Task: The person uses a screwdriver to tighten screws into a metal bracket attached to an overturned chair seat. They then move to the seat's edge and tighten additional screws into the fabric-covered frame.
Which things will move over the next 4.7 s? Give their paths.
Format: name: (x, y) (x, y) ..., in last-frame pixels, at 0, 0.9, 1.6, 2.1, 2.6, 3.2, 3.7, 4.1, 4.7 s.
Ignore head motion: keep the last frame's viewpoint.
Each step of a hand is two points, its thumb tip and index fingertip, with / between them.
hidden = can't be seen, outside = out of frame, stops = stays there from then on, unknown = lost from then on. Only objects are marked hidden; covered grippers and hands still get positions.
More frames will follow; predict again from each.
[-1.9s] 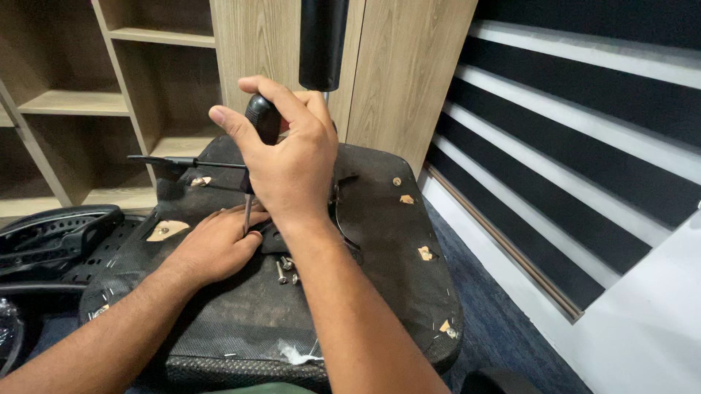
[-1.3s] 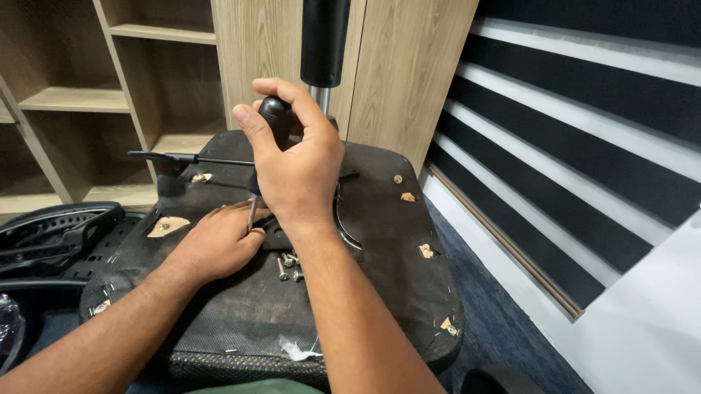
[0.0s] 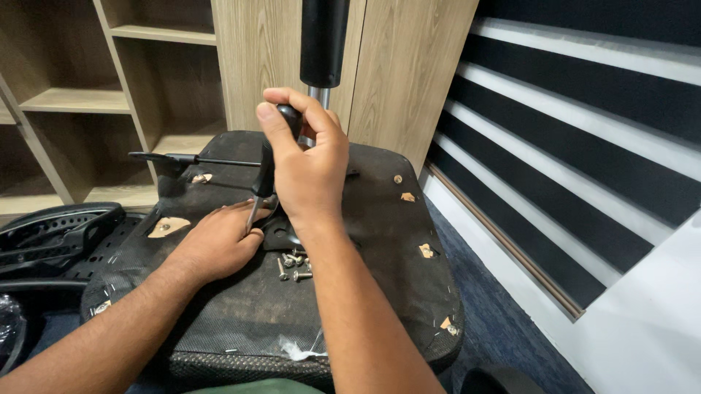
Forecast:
black-handled screwdriver: (268, 164) (267, 165) (270, 162) (270, 161) (261, 161) (251, 159) (248, 158) (253, 165) (238, 167)
left hand: (257, 233)/(265, 211) (255, 230)/(266, 210) (260, 224)/(265, 210) (258, 230)/(265, 210) (259, 234)/(263, 208) (267, 232)/(271, 211) (259, 227)/(258, 220) (259, 234)/(268, 212) (264, 226)/(255, 226)
right hand: (264, 106)/(267, 94) (254, 115)/(262, 97) (261, 111)/(277, 82) (256, 111)/(281, 88) (244, 108)/(263, 80) (229, 115)/(244, 94) (219, 108)/(221, 97) (248, 111)/(232, 90) (233, 113)/(210, 106)

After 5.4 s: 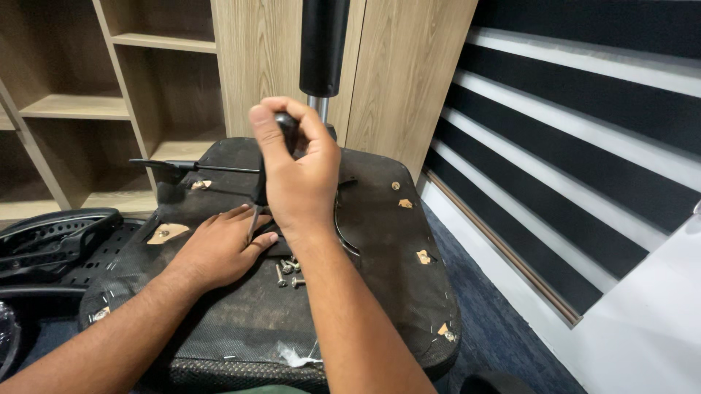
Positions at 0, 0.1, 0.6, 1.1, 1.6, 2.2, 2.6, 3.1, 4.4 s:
black-handled screwdriver: (265, 173) (259, 172) (258, 175) (266, 174) (261, 175) (261, 175) (250, 173) (259, 175) (259, 163)
left hand: (272, 237)/(266, 217) (271, 238)/(268, 218) (272, 237)/(267, 221) (271, 237)/(265, 218) (266, 239)/(268, 218) (259, 242)/(267, 216) (260, 243)/(264, 225) (281, 268)/(267, 221) (256, 242)/(270, 216)
right hand: (257, 110)/(259, 106) (246, 119)/(255, 110) (248, 110)/(241, 107) (286, 109)/(260, 106) (278, 112)/(248, 101) (278, 115)/(254, 101) (228, 130)/(240, 101) (233, 125)/(257, 93) (238, 116)/(253, 98)

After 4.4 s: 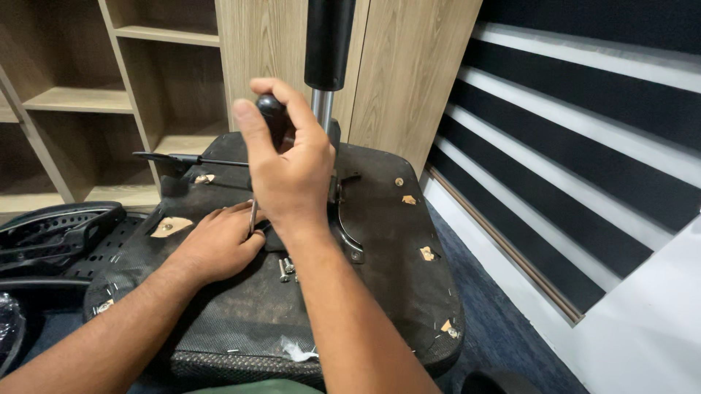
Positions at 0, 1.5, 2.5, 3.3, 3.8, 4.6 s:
black-handled screwdriver: (261, 155) (268, 167) (269, 163) (279, 171) (265, 157) (255, 162)
right hand: (240, 108)/(255, 89) (268, 98)/(258, 79) (263, 104)/(268, 90) (299, 112)/(282, 99) (254, 94)/(263, 78) (241, 102)/(240, 86)

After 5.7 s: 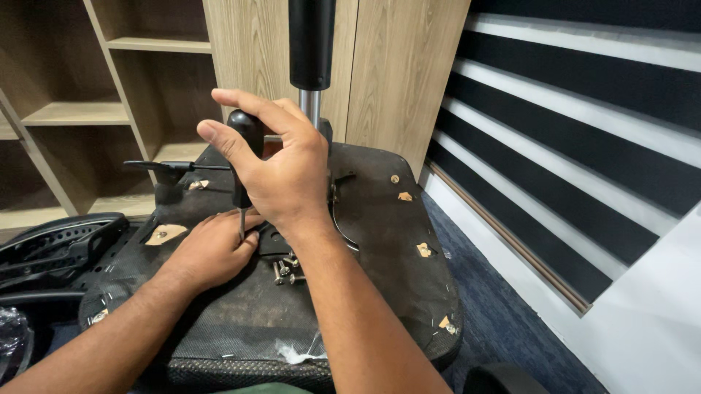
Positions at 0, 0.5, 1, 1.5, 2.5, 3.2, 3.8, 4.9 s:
black-handled screwdriver: (243, 175) (255, 165) (251, 169) (256, 165) (241, 165) (259, 168) (250, 164) (246, 167)
left hand: (255, 236)/(265, 218) (271, 242)/(266, 219) (269, 241)/(267, 221) (262, 234)/(266, 216) (256, 234)/(256, 205) (255, 240)/(260, 205) (251, 240)/(262, 208) (251, 240)/(265, 211)
right hand: (201, 130)/(218, 96) (227, 110)/(247, 85) (221, 115)/(246, 90) (225, 111)/(262, 97) (222, 87)/(210, 86) (252, 99)/(258, 100) (223, 106)/(234, 93) (234, 97)/(229, 79)

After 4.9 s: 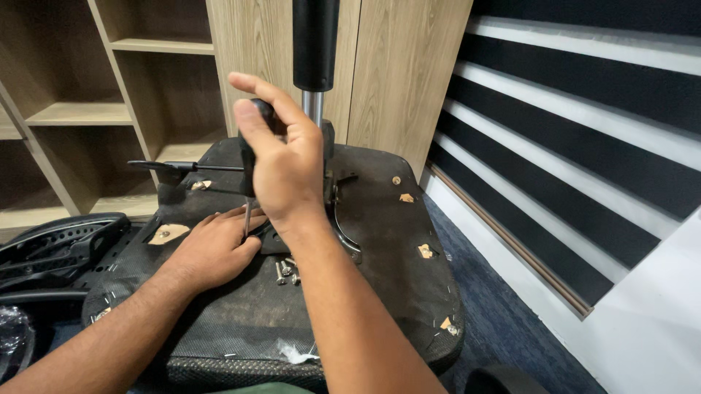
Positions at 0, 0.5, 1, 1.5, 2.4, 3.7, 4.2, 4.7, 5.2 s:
right hand: (238, 99)/(233, 81) (224, 102)/(226, 91) (206, 103)/(220, 93) (242, 99)/(243, 95) (224, 114)/(239, 89) (222, 102)/(217, 80) (231, 98)/(233, 80) (229, 101)/(247, 98) (232, 100)/(243, 88)

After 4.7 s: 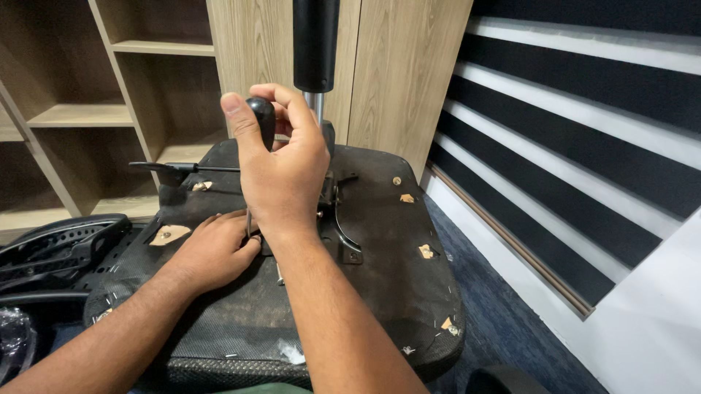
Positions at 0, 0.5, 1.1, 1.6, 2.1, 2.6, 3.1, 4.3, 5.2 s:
right hand: (230, 103)/(247, 99) (233, 101)/(244, 89) (248, 102)/(259, 92) (262, 95)/(248, 83) (259, 96)/(229, 87) (240, 99)/(228, 84) (234, 95)/(236, 87) (243, 91)/(250, 80) (223, 105)/(238, 92)

